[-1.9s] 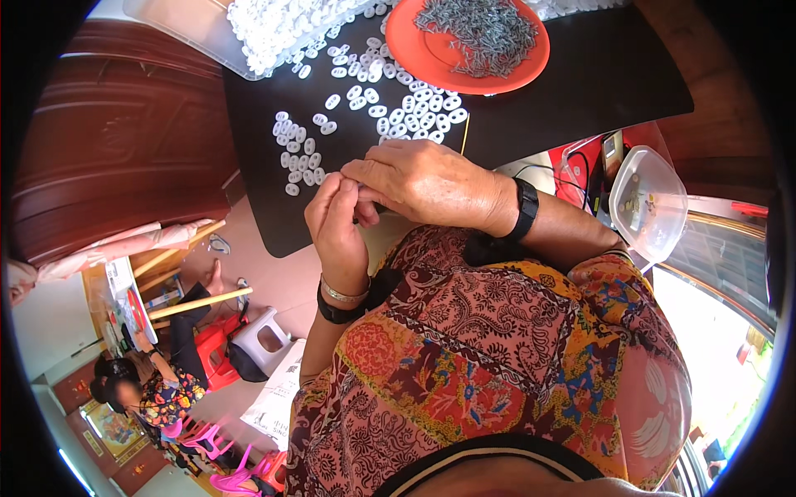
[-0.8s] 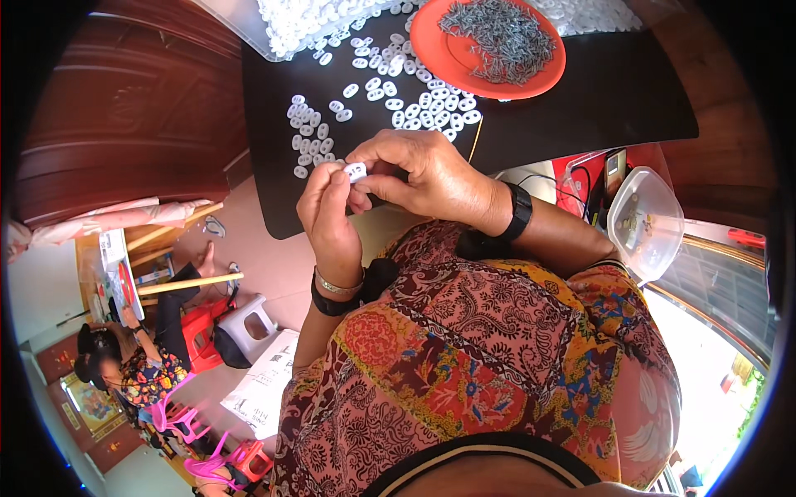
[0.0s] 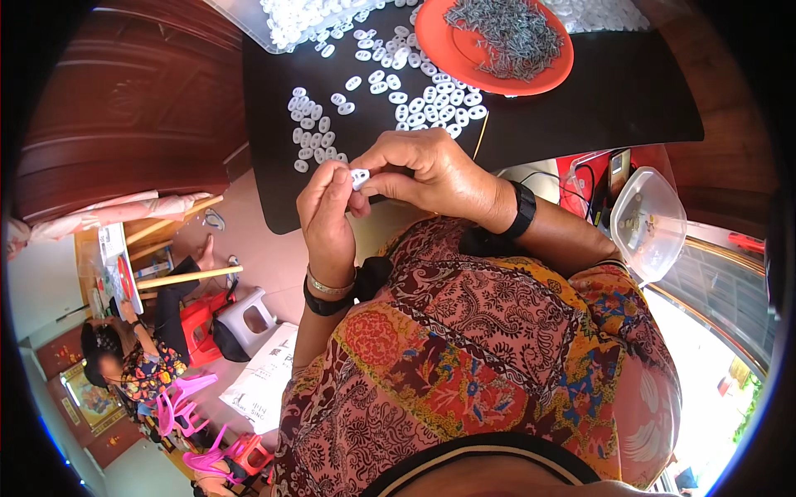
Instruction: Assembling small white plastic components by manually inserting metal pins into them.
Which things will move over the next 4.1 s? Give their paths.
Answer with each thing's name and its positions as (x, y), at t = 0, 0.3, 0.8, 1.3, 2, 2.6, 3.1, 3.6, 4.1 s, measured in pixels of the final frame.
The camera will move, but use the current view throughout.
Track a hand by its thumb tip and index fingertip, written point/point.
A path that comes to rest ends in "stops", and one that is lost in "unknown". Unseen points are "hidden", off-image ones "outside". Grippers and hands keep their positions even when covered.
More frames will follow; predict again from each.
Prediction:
left hand: (339, 170)/(359, 180) (344, 174)/(360, 174) (351, 173)/(358, 176) (348, 175)/(353, 180) (355, 191)/(354, 207) (315, 187)/(326, 200) (323, 169)/(334, 181) (330, 174)/(339, 182) (334, 174)/(343, 181)
right hand: (368, 191)/(358, 172) (368, 187)/(360, 166) (367, 180)/(357, 159) (366, 172)/(368, 171) (377, 191)/(384, 184) unknown

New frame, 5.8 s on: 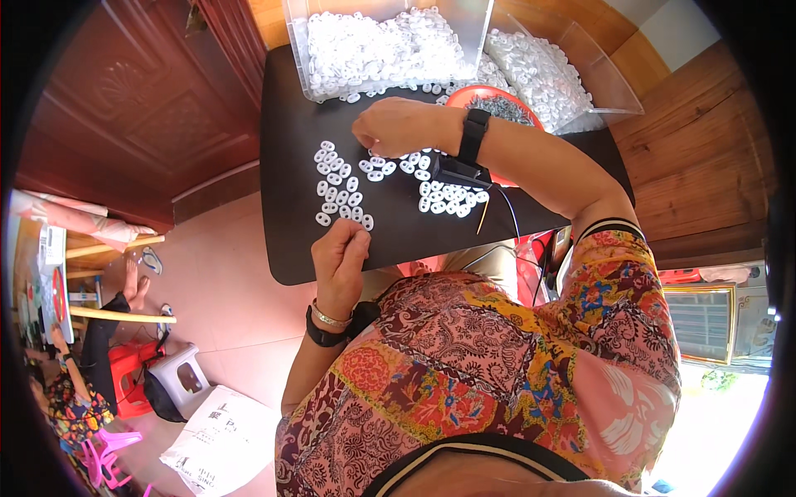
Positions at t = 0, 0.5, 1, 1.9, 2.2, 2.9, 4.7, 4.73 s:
white oval plastic piece: hidden (401, 194) (412, 229) (401, 241) (402, 243) (402, 240) hidden hidden
left hand: (363, 234)/(366, 240) (356, 235)/(365, 237) (409, 233)/(407, 238) (398, 239)/(401, 246) (399, 242)/(402, 247) (398, 240)/(403, 245) (400, 232)/(398, 243) (400, 234)/(397, 245)
right hand: (381, 147)/(376, 145) (409, 195)/(408, 191) (428, 230)/(429, 229) (493, 153)/(494, 149) (485, 153)/(491, 152) (484, 150)/(480, 147) (410, 231)/(416, 226) (411, 234)/(417, 228)

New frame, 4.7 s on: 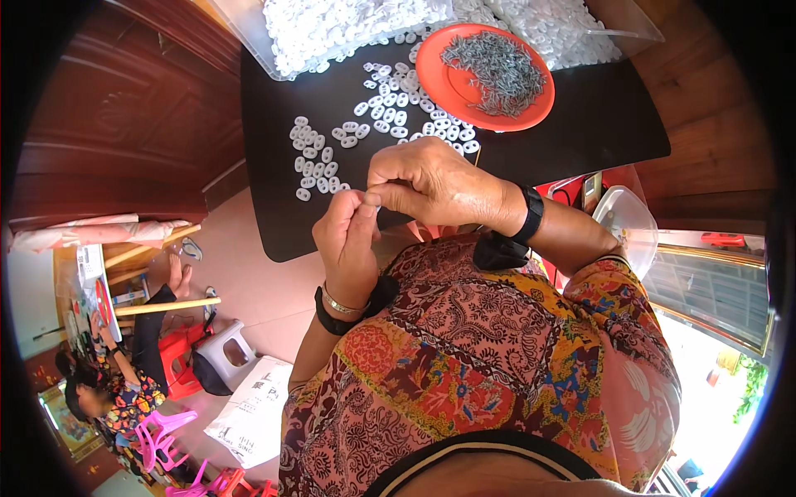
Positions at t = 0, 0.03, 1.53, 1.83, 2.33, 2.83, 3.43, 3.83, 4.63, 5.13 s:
white oval plastic piece: hidden hidden (317, 202) (355, 179) (375, 179) (378, 176) (373, 185) (382, 183) (388, 185) (387, 192)
small metal pin: hidden hidden hidden (354, 168) (378, 169) hidden hidden hidden hidden hidden
white oval plastic piece: hidden hidden (348, 127) (379, 141) (386, 153) (381, 162) (380, 175) (386, 174) (392, 178) (390, 184)
left hand: (366, 200)/(370, 211) (367, 202)/(370, 213) (308, 202)/(319, 207) (343, 178)/(357, 183) (369, 177)/(374, 185) (372, 177)/(376, 190) (361, 173)/(378, 178) (366, 174)/(385, 182) (376, 181)/(388, 186) (374, 184)/(381, 199)
right hand: (375, 198)/(382, 191) (375, 201)/(383, 193) (356, 132)/(351, 125) (395, 138)/(377, 132) (396, 160)/(386, 149) (394, 176)/(386, 162) (394, 196)/(383, 172) (393, 199)/(386, 169) (398, 207)/(388, 174) (396, 215)/(386, 177)

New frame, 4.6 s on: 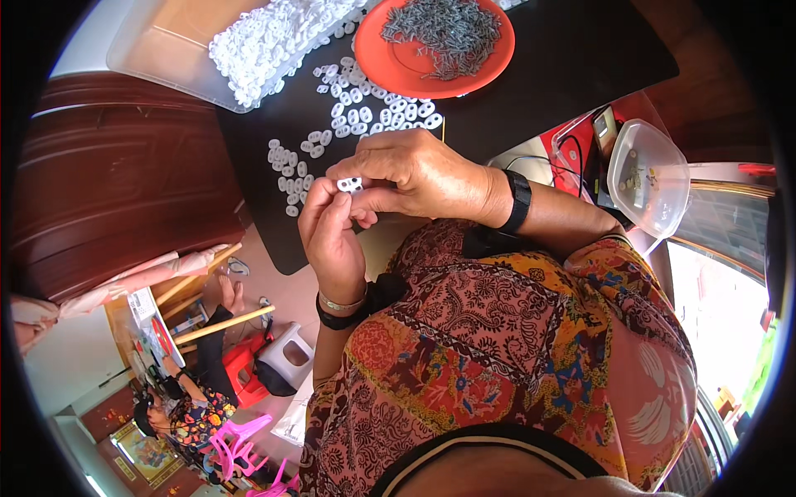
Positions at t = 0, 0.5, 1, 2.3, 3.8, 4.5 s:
left hand: (336, 190)/(352, 190) (333, 194)/(349, 204) (333, 194)/(348, 211) (345, 205)/(366, 219) (299, 235)/(319, 237) (307, 189)/(318, 191)
right hand: (361, 211)/(340, 182) (362, 218)/(339, 186) (359, 223)/(339, 187) (367, 215)/(356, 210) (334, 77)/(335, 73) (307, 175)/(317, 164)

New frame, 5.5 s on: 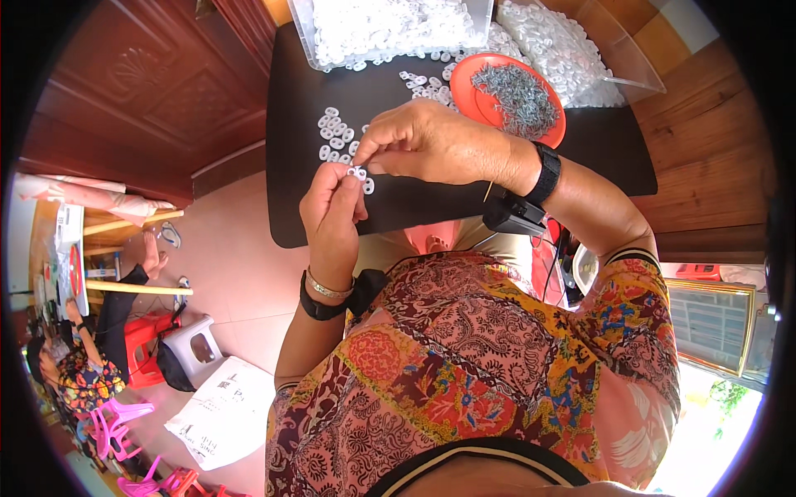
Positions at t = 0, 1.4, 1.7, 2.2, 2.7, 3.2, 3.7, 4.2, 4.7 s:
white oval plastic piece: (357, 173) (383, 173) (389, 181) (391, 196) (367, 195) (370, 186) (365, 198) (363, 198) (366, 189)
left hand: (350, 176)/(360, 183) (379, 179)/(381, 188) (377, 174)/(388, 188) (379, 192)/(388, 200) (367, 197)/(375, 206) (363, 188)/(371, 196) (359, 195)/(366, 200) (357, 195)/(363, 200) (361, 187)/(368, 194)
right hand: (377, 172)/(365, 166) (397, 181)/(391, 170) (407, 177)/(403, 172) (405, 200)/(396, 190) (442, 128)/(439, 119) (501, 107)/(496, 104) (496, 111)/(496, 108) (493, 115)/(493, 112) (500, 87)/(496, 95)

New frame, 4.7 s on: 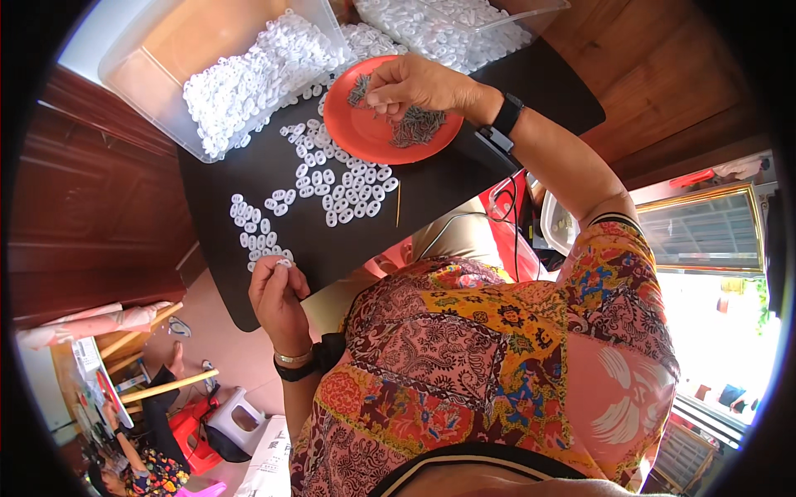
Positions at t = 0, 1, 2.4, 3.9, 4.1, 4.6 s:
white oval plastic piece: (284, 263) (319, 228) (240, 274) (267, 265) (298, 249) (312, 242)
small metal pin: hidden (318, 221) (234, 268) (265, 258) (296, 239) (311, 234)
white oval plastic piece: hidden hidden hidden (280, 213) (304, 218) (313, 221)
left hand: (278, 264)/(288, 266) (317, 230)/(323, 239) (235, 278)/(241, 278) (261, 269)/(273, 275) (288, 253)/(299, 257) (307, 246)/(314, 252)
right hand: (368, 100)/(372, 107) (314, 214)/(326, 217) (291, 186)/(291, 180) (278, 209)/(274, 205) (305, 212)/(297, 208) (322, 218)/(312, 216)

